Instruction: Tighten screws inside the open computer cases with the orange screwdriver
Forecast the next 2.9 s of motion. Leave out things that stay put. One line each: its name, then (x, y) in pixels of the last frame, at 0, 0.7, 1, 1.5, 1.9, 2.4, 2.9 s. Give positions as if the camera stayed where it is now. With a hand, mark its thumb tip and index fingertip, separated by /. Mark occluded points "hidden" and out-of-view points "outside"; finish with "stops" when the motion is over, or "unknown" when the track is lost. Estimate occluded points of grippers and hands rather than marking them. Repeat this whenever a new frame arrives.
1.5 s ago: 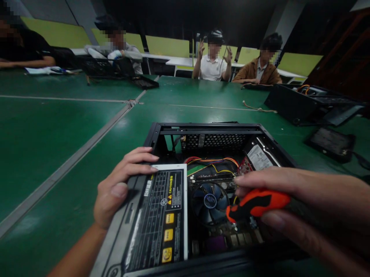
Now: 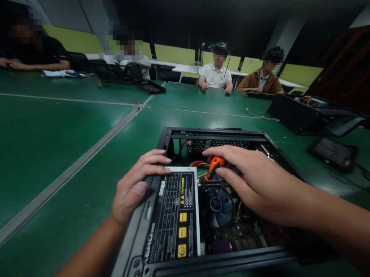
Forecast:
orange and black screwdriver: (214, 167) (214, 170) (208, 164) outside (317, 210) (204, 209) hidden
computer case with black-labelled power supply: (217, 200) (217, 200) (217, 200) (217, 200) (219, 215) (101, 201) (45, 168)
left hand: (147, 185)/(169, 176) (147, 186)/(169, 177) (146, 183)/(168, 176) (194, 184)/(190, 179) unknown
right hand: (222, 170)/(203, 156) (221, 174)/(201, 160) (206, 170)/(196, 155) (362, 172)/(334, 165) (304, 209)/(282, 172) (177, 218)/(196, 167) unknown

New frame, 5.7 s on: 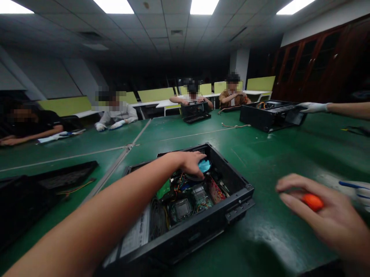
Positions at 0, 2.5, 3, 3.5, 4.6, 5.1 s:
orange and black screwdriver: (311, 202) (201, 184) (212, 175) (206, 215) (159, 248) (158, 248)
blue-bladed CPU fan: (201, 166) (186, 221) stops
right hand: (280, 200)/(275, 192) (200, 186)/(197, 183) (214, 180)/(206, 178) (212, 221)/(202, 231) (157, 265)/(148, 268) (152, 266)/(162, 263)

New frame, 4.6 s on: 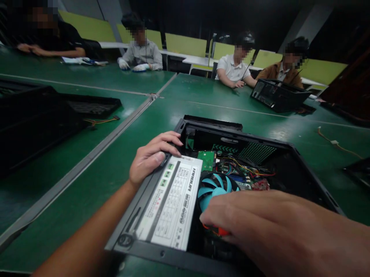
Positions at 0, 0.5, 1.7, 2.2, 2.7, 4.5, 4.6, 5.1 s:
orange and black screwdriver: (220, 230) (211, 225) (208, 154) (218, 137) hidden (274, 182) (273, 184) (261, 181)
computer case with white-and-green-labelled power supply: (223, 196) (223, 196) (223, 196) (223, 196) (241, 200) hidden (46, 105) (96, 124)
left hand: (166, 156)/(180, 159) (166, 156)/(179, 160) (165, 155)/(178, 159) (165, 155)/(178, 158) (241, 211)/(230, 215) unknown
right hand: (223, 255)/(204, 248) (209, 248)/(215, 244) (208, 157)/(196, 144) (224, 134)/(212, 121) unknown

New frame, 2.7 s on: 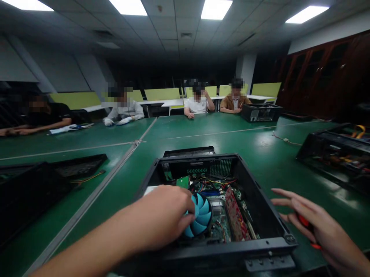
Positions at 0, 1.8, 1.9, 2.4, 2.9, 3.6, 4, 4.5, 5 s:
orange and black screwdriver: hidden (233, 189) (232, 191) (227, 192) (220, 190) stops
computer case with white-and-green-labelled power supply: (208, 212) hidden (62, 183) (92, 185) stops

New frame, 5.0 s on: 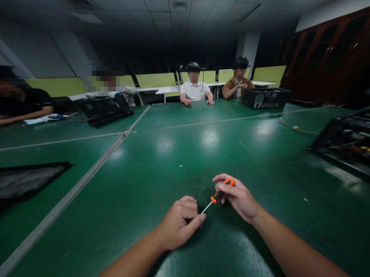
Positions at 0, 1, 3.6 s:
computer case with orange cables: (345, 144) (345, 144) (239, 189)
left hand: (205, 216)/(198, 234) (206, 217)/(199, 234) (166, 186)/(179, 172)

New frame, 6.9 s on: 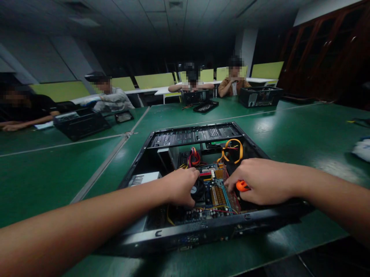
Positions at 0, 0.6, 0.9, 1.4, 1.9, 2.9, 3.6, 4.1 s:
orange and black screwdriver: (242, 186) (216, 138) (207, 162) (204, 164) (204, 165) (207, 178) (169, 189) (169, 189)
left hand: (193, 204)/(198, 181) (137, 196)/(146, 173) (112, 200)/(132, 197) (109, 201)/(130, 198) (109, 200)/(132, 198) (108, 201)/(130, 198) (107, 203)/(130, 202) (106, 204)/(130, 202)
right hand: (243, 194)/(237, 201) (208, 144)/(206, 140) (207, 164)/(199, 158) (204, 166)/(198, 161) (201, 167)/(198, 160) (203, 182)/(199, 174) (173, 190)/(160, 186) (172, 190)/(161, 185)

